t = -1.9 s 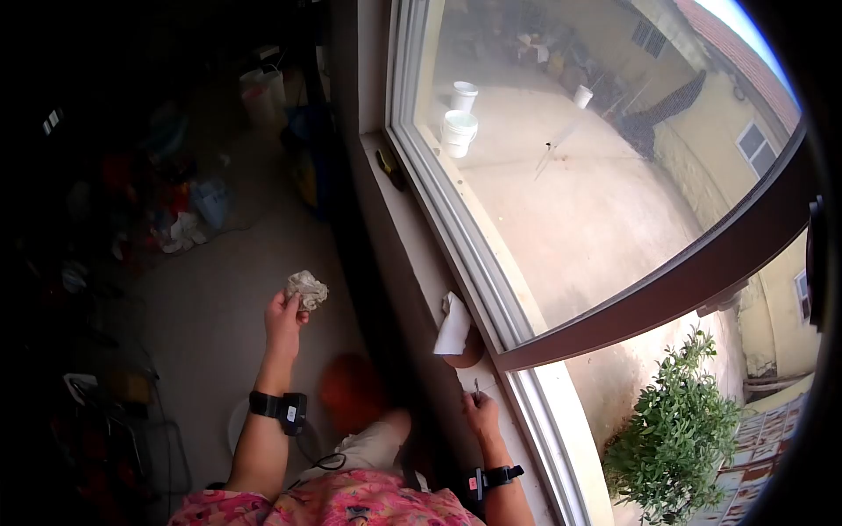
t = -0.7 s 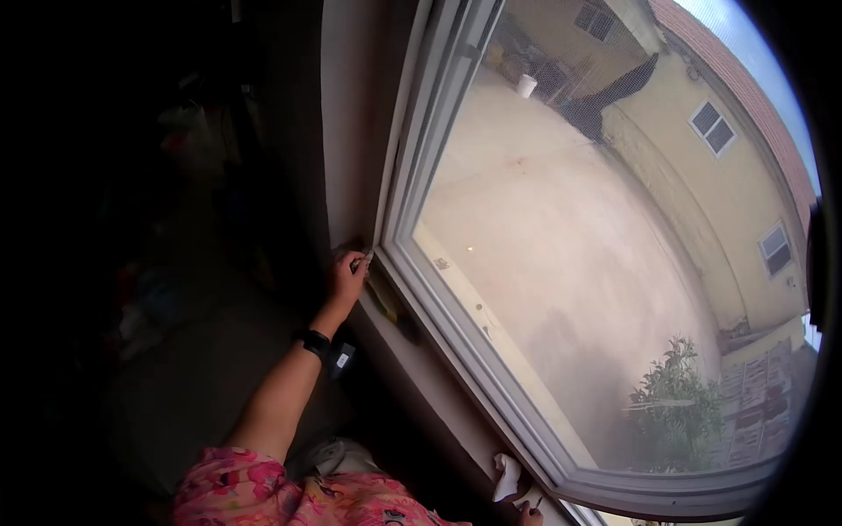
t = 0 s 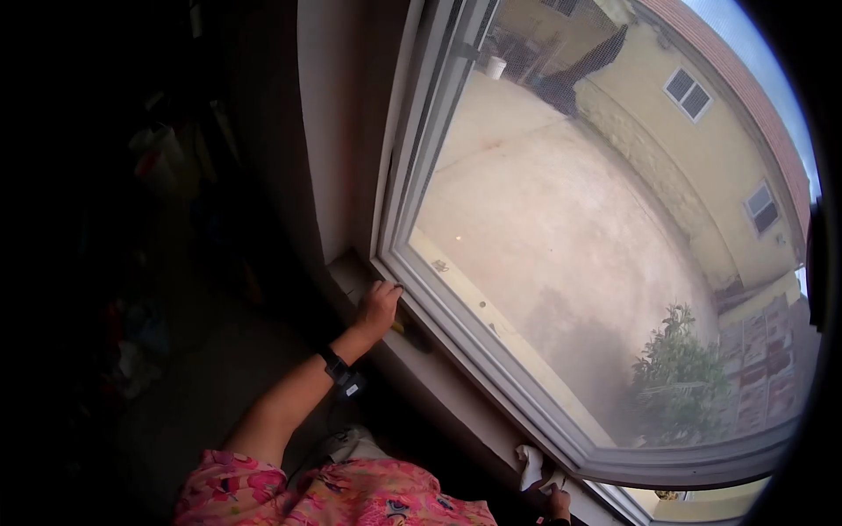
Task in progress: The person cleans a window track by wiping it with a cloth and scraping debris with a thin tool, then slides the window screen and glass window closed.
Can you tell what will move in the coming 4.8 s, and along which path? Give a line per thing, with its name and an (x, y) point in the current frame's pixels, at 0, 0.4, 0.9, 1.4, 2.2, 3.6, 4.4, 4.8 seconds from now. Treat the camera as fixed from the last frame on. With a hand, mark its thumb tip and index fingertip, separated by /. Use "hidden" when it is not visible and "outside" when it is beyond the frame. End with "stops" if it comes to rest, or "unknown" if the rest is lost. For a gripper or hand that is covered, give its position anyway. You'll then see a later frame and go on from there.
crumpled grey-white cloth: (396, 288) (375, 269) (388, 282) (448, 344) (481, 377) (573, 470) (581, 472) (571, 466)
left hand: (393, 295)/(398, 291) (374, 280)/(379, 274) (389, 291)/(391, 286) (447, 359)/(447, 357) (476, 382)/(481, 380) (563, 475)/(570, 471) (572, 480)/(579, 478) (559, 473)/(565, 469)

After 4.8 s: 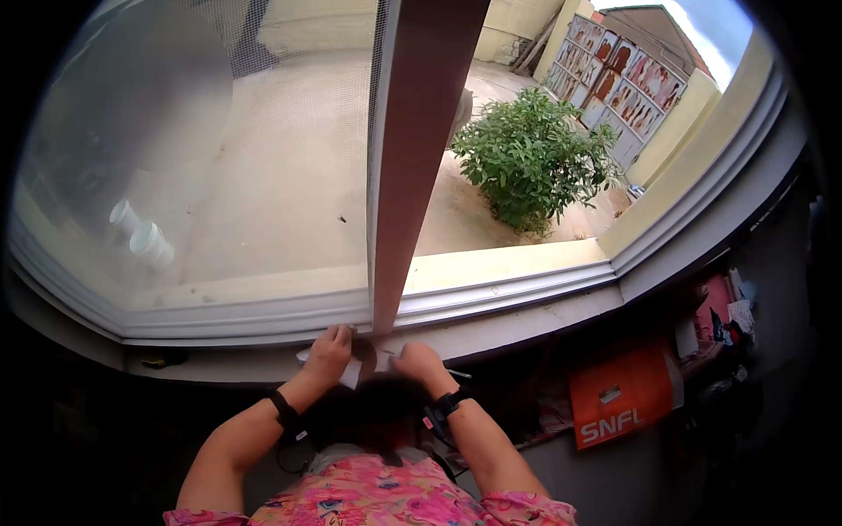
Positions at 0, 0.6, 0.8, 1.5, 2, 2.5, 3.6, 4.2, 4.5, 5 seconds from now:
crumpled grey-white cloth: (350, 330) (361, 330) (307, 332) (344, 329) (365, 339) (322, 334) (128, 348) (76, 315) (67, 299) (87, 295)
thin scraping tool: (393, 354) (392, 356) (391, 354) (394, 352) (393, 353) (392, 354) (411, 343) (414, 340) (416, 339) (425, 467)
left hand: (344, 348)/(346, 338) (354, 346)/(360, 334) (307, 349)/(310, 336) (345, 345)/(343, 334) (358, 359)/(367, 350) (320, 350)/(324, 337) (123, 351)/(126, 347) (73, 317)/(76, 315) (66, 301)/(62, 294) unknown
right hand: (393, 359)/(406, 361) (392, 359)/(406, 359) (391, 357)/(408, 362) (391, 359)/(409, 358) (389, 358)/(408, 359) (387, 359)/(407, 362) (406, 353)/(425, 353) (404, 349)/(418, 355) (410, 347)/(426, 350) unknown

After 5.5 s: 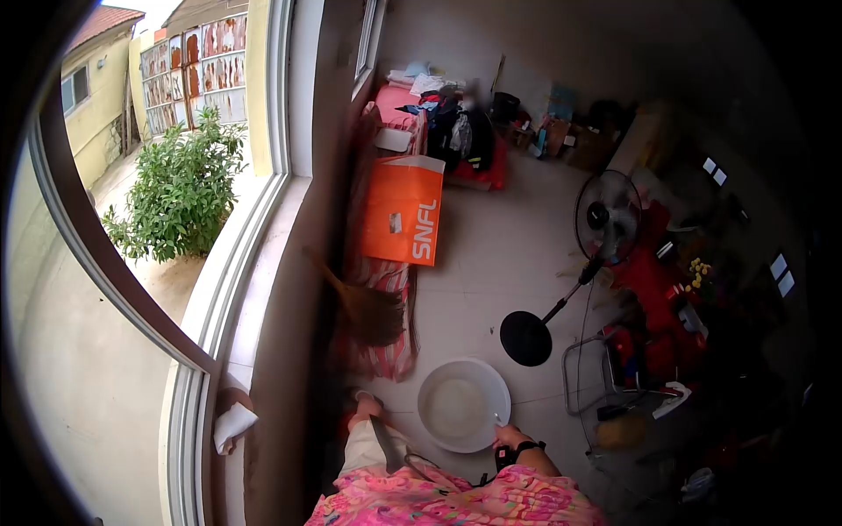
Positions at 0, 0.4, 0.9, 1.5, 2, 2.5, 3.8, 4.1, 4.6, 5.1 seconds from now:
crumpled grey-white cloth: hidden hidden hidden (163, 469) outside (387, 418) (570, 353) (571, 365) (565, 347) (554, 324)
thin scraping tool: (497, 421) (517, 419) (501, 398) (552, 429) (569, 413) (603, 378) hidden hidden hidden hidden
black pedestal fan: (605, 234) (605, 234) (605, 234) (605, 234) (605, 234) (605, 234) (602, 226) (608, 230) (619, 245) (632, 272)
right hand: (496, 426)/(494, 441) (514, 426)/(517, 442) (499, 403)/(503, 419) (547, 434)/(550, 449) (565, 412)/(561, 423) (597, 379)/(591, 388) (592, 257)/(597, 254) (602, 257)/(598, 260) (609, 272)/(607, 276) (617, 302)/(616, 306)

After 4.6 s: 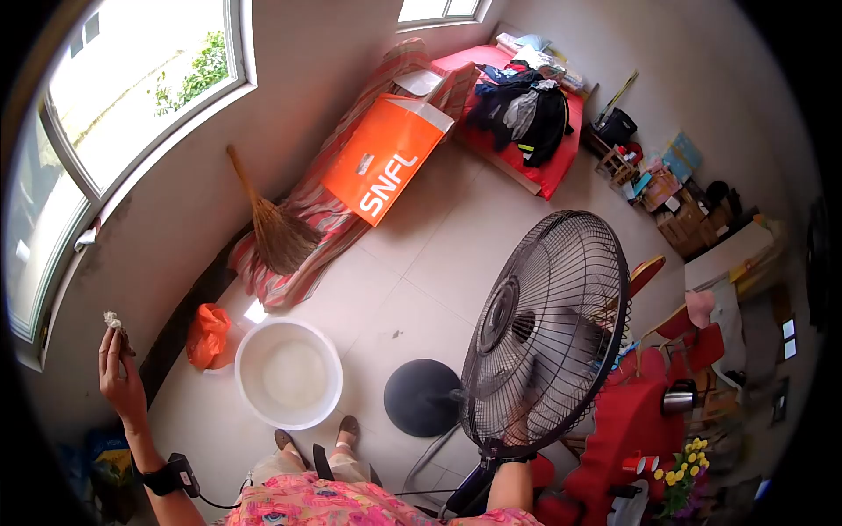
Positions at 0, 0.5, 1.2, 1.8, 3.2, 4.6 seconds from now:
crumpled grey-white cloth: (116, 326) (139, 305) (113, 303) (83, 321) (69, 381) (40, 323)
black pedestal fan: (542, 345) (525, 406) (512, 397) (510, 408) (494, 400) (480, 417)
left hand: (116, 351)/(113, 328) (137, 329)/(137, 307) (113, 323)/(112, 303) (90, 344)/(83, 326) (76, 397)/(67, 382) (40, 328)/(37, 318)
right hand: (531, 374)/(527, 376) (504, 423)/(500, 425) (505, 438)/(502, 442) (593, 385)/(598, 389) (507, 444)/(515, 438) (285, 418)/(287, 432)

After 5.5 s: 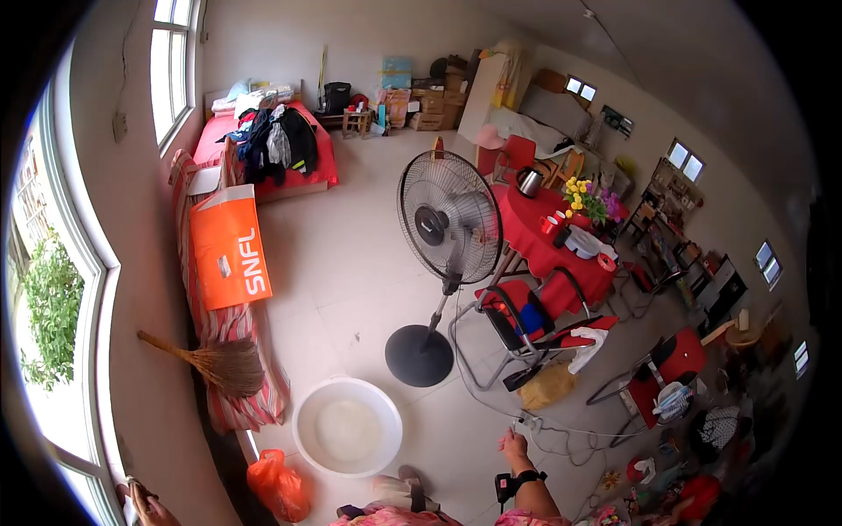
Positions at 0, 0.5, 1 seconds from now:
crumpled grey-white cloth: (134, 490) outside hidden

